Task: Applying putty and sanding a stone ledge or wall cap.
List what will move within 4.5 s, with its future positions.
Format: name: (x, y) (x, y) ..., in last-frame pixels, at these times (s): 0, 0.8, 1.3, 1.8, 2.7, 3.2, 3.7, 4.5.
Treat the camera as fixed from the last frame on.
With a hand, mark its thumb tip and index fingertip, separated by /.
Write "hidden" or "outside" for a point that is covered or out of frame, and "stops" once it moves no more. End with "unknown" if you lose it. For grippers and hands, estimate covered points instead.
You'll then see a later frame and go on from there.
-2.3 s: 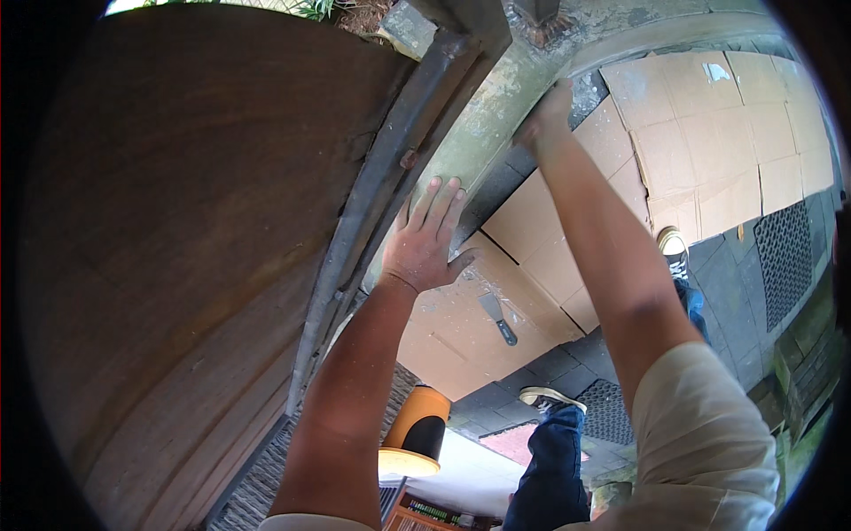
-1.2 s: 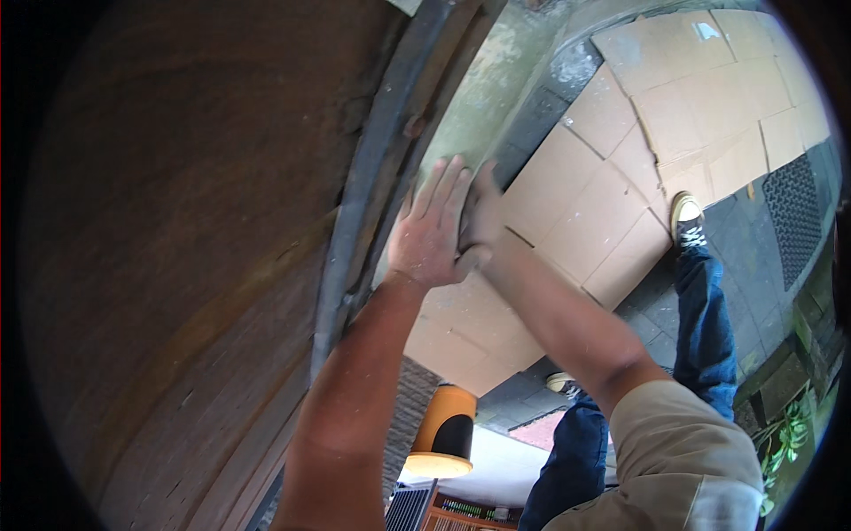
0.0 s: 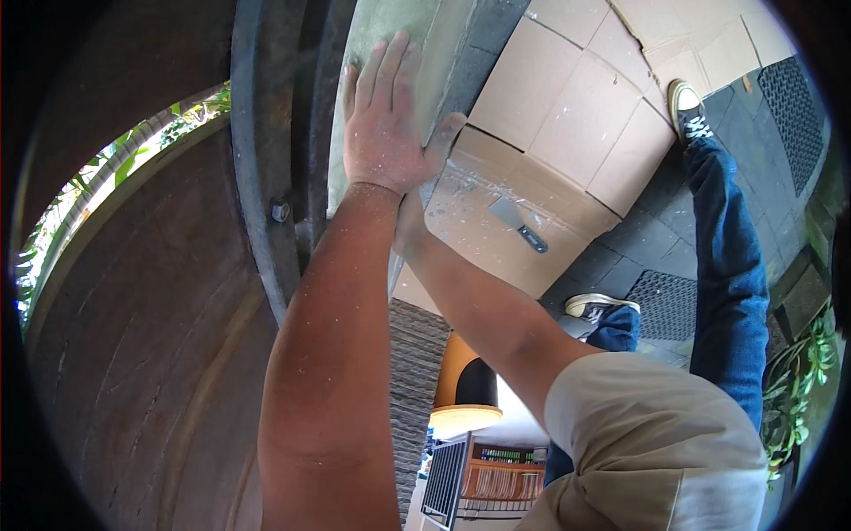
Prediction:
purple sandpaper with blue backing: (443, 59) outside (442, 9) (431, 22) (559, 192) (542, 169) (497, 113) (423, 167)
left hand: (451, 119)/(402, 49) (450, 124)/(406, 62) (450, 116)/(392, 69) (684, 262)/(653, 256) (537, 211)/(527, 176) (516, 175)/(517, 159) (461, 120)/(465, 101) (399, 174)/(372, 162)
right hand: (398, 180)/(367, 182) outside outside outside (559, 169)/(559, 159) (342, 290)/(324, 316) (363, 259)/(337, 267) (374, 239)/(344, 246)

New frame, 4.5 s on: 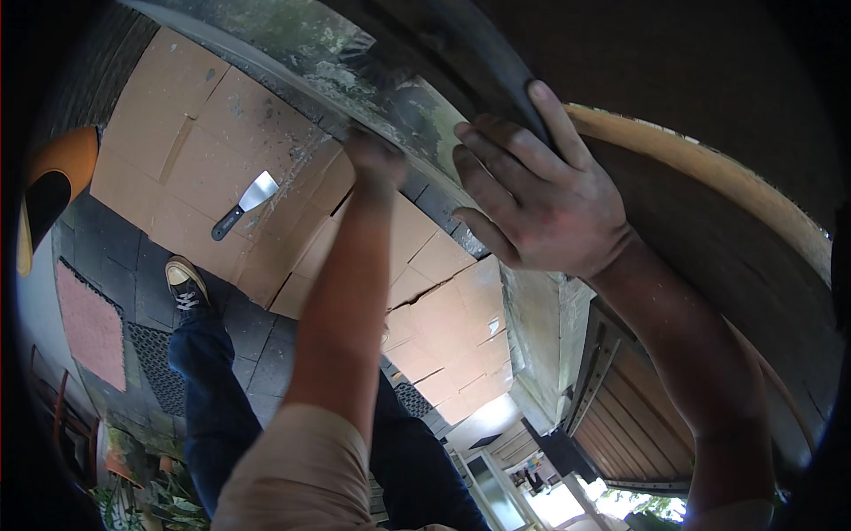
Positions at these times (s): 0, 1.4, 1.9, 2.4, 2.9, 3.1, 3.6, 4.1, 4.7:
purple sandpaper with blue backing: (372, 141) hidden hidden (245, 72) (188, 5) (241, 3) outside outside outside
left hand: (374, 114)/(399, 92) (194, 8)/outside outside (257, 38)/(283, 26) outside (316, 5)/outside outside outside outside
right hand: (483, 212)/(484, 171) (507, 213)/(520, 174) (508, 212)/(520, 176) (501, 208)/(514, 177) (501, 205)/(511, 176) (508, 206)/(517, 175) (516, 199)/(514, 172) (518, 205)/(515, 175) (513, 197)/(510, 170)

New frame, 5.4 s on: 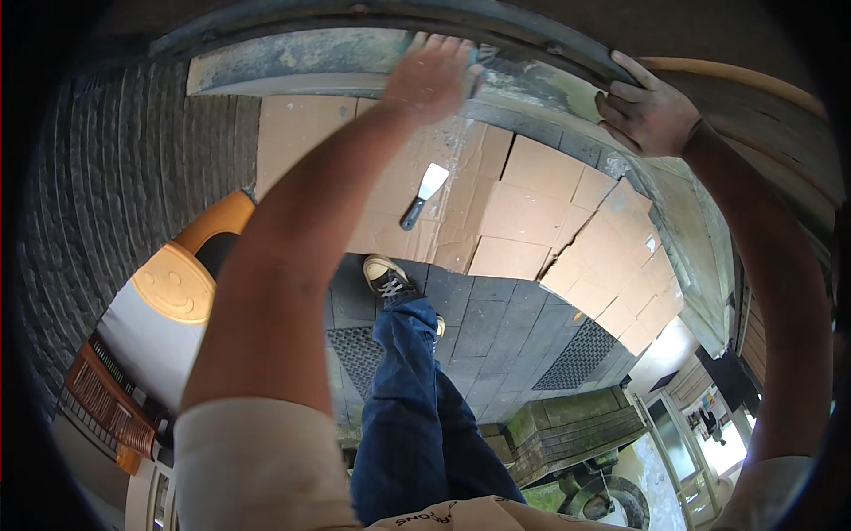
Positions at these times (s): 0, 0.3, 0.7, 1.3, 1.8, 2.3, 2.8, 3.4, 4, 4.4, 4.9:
putty knife with dark handle: (424, 196) (424, 196) (424, 196) (424, 196) (424, 196) (484, 166) (560, 230) (648, 172) (644, 175) (633, 174) (609, 170)
purple sandpaper with blue backing: (445, 49) (368, 46) (345, 44) (313, 44) (326, 43) (321, 40) (353, 67) (514, 224) stops
left hand: (478, 68)/(471, 45) (404, 49)/(403, 34) (357, 18)/(348, 8) (337, 40)/(321, 34) (326, 20)/(296, 4) (324, 17)/outside (347, 61)/(343, 22) (453, 92)/(472, 58) (449, 78)/(477, 48) (441, 71)/(469, 44) (456, 77)/(477, 47)
right hand: (604, 124)/(606, 110) (604, 124)/(604, 108) (607, 123)/(609, 114) (606, 119)/(622, 116) (414, 205)/(437, 203) (472, 179)/(475, 164) (551, 240)/(550, 226) (644, 182)/(648, 185) (644, 186)/(645, 189) (629, 186)/(630, 186) (594, 169)/(604, 156)

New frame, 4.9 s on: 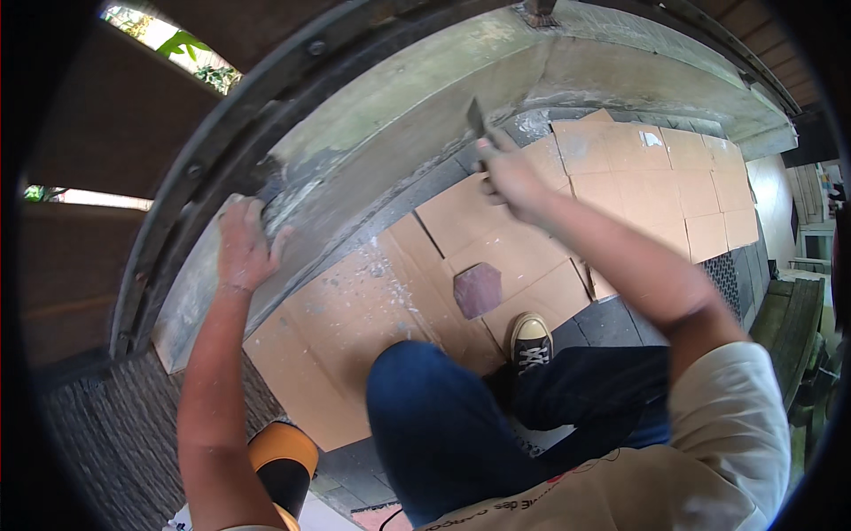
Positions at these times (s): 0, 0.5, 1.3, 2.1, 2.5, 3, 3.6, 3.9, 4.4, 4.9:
putty knife with dark handle: (483, 134) (438, 143) (433, 164) (455, 134) (488, 131) (495, 106) (497, 118) (489, 129) (488, 124) (467, 130)
left hand: (287, 231)/(262, 200) (285, 232)/(261, 201) (284, 237)/(260, 208) (281, 238)/(258, 206) (280, 237)/(258, 207) (275, 241)/(253, 209) (275, 238)/(253, 207) (280, 237)/(257, 205) (274, 243)/(250, 211) (272, 245)/(249, 213)
right hand: (473, 153)/(479, 130) (420, 165)/(440, 145) (421, 191)/(433, 162) (451, 136)/(465, 119) (463, 146)/(473, 132) (472, 120)/(480, 111) (471, 133)/(477, 119) (473, 141)/(489, 126) (474, 140)/(484, 132) (466, 133)/(477, 121)

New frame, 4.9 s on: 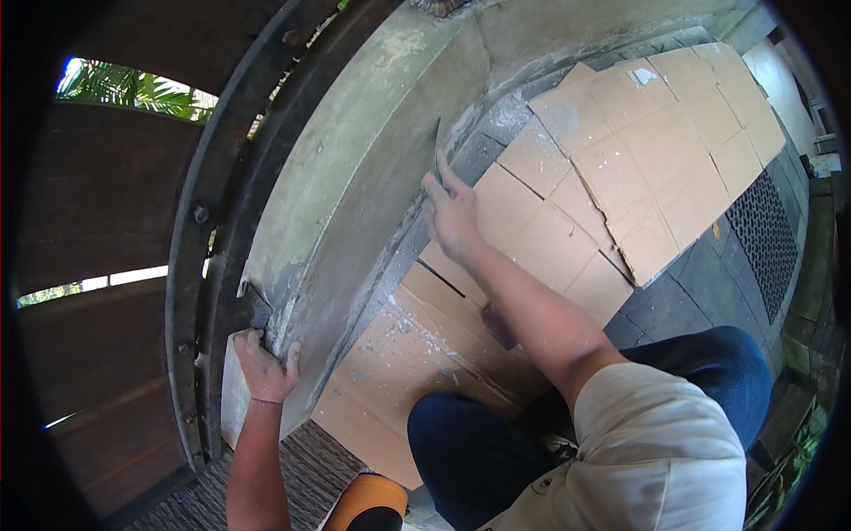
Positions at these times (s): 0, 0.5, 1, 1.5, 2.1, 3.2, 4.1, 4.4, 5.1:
putty knife with dark handle: (440, 157) (485, 108) (457, 111) (518, 59) (527, 27) (490, 73) (449, 111) (442, 135) (419, 177)
left hand: (294, 345)/(260, 329) (297, 342)/(261, 325) (297, 345)/(262, 328) (305, 341)/(270, 324) (308, 339)/(273, 320) (301, 330)/(266, 313) stops
right hand: (439, 161)/(449, 139) (469, 138)/(476, 115) (444, 136)/(457, 113) (533, 82)/(534, 78) (524, 47)/(533, 31) (486, 75)/(494, 58) (452, 115)/(470, 102) (446, 137)/(462, 123) (423, 181)/(437, 163)

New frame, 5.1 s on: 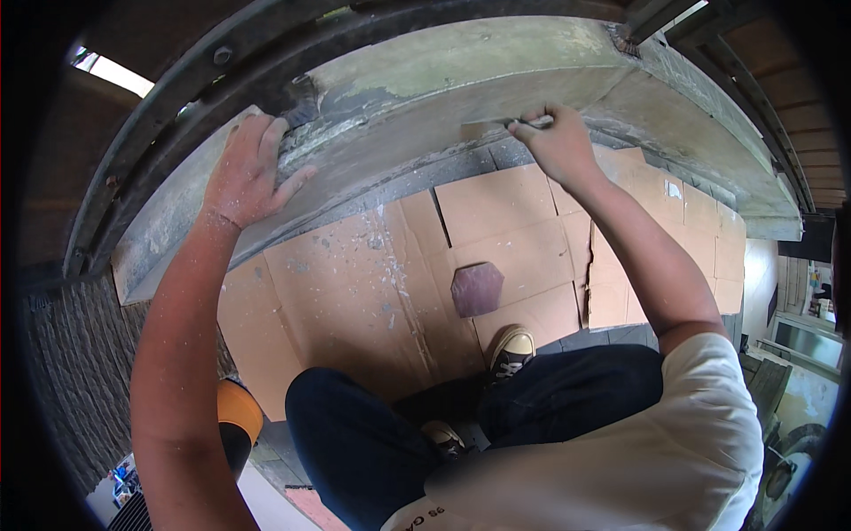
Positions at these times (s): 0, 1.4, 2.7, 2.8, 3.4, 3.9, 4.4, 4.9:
putty knife with dark handle: (505, 126) (393, 100) (374, 86) (381, 108) (386, 83) (383, 72) (378, 85) (506, 77)
left hand: (303, 167)/(283, 121) (325, 159)/(305, 116) (330, 156)/(308, 108) (326, 158)/(303, 110) (330, 156)/(309, 109) (328, 159)/(304, 108) (325, 151)/(299, 98) (315, 146)/(296, 99)
right hand: (509, 131)/(525, 128) (419, 111)/(427, 110) (396, 105)/(407, 108) (401, 130)/(411, 123) (406, 101)/(418, 103) (405, 95)/(421, 97) (391, 85)/(404, 81) (538, 109)/(527, 71)

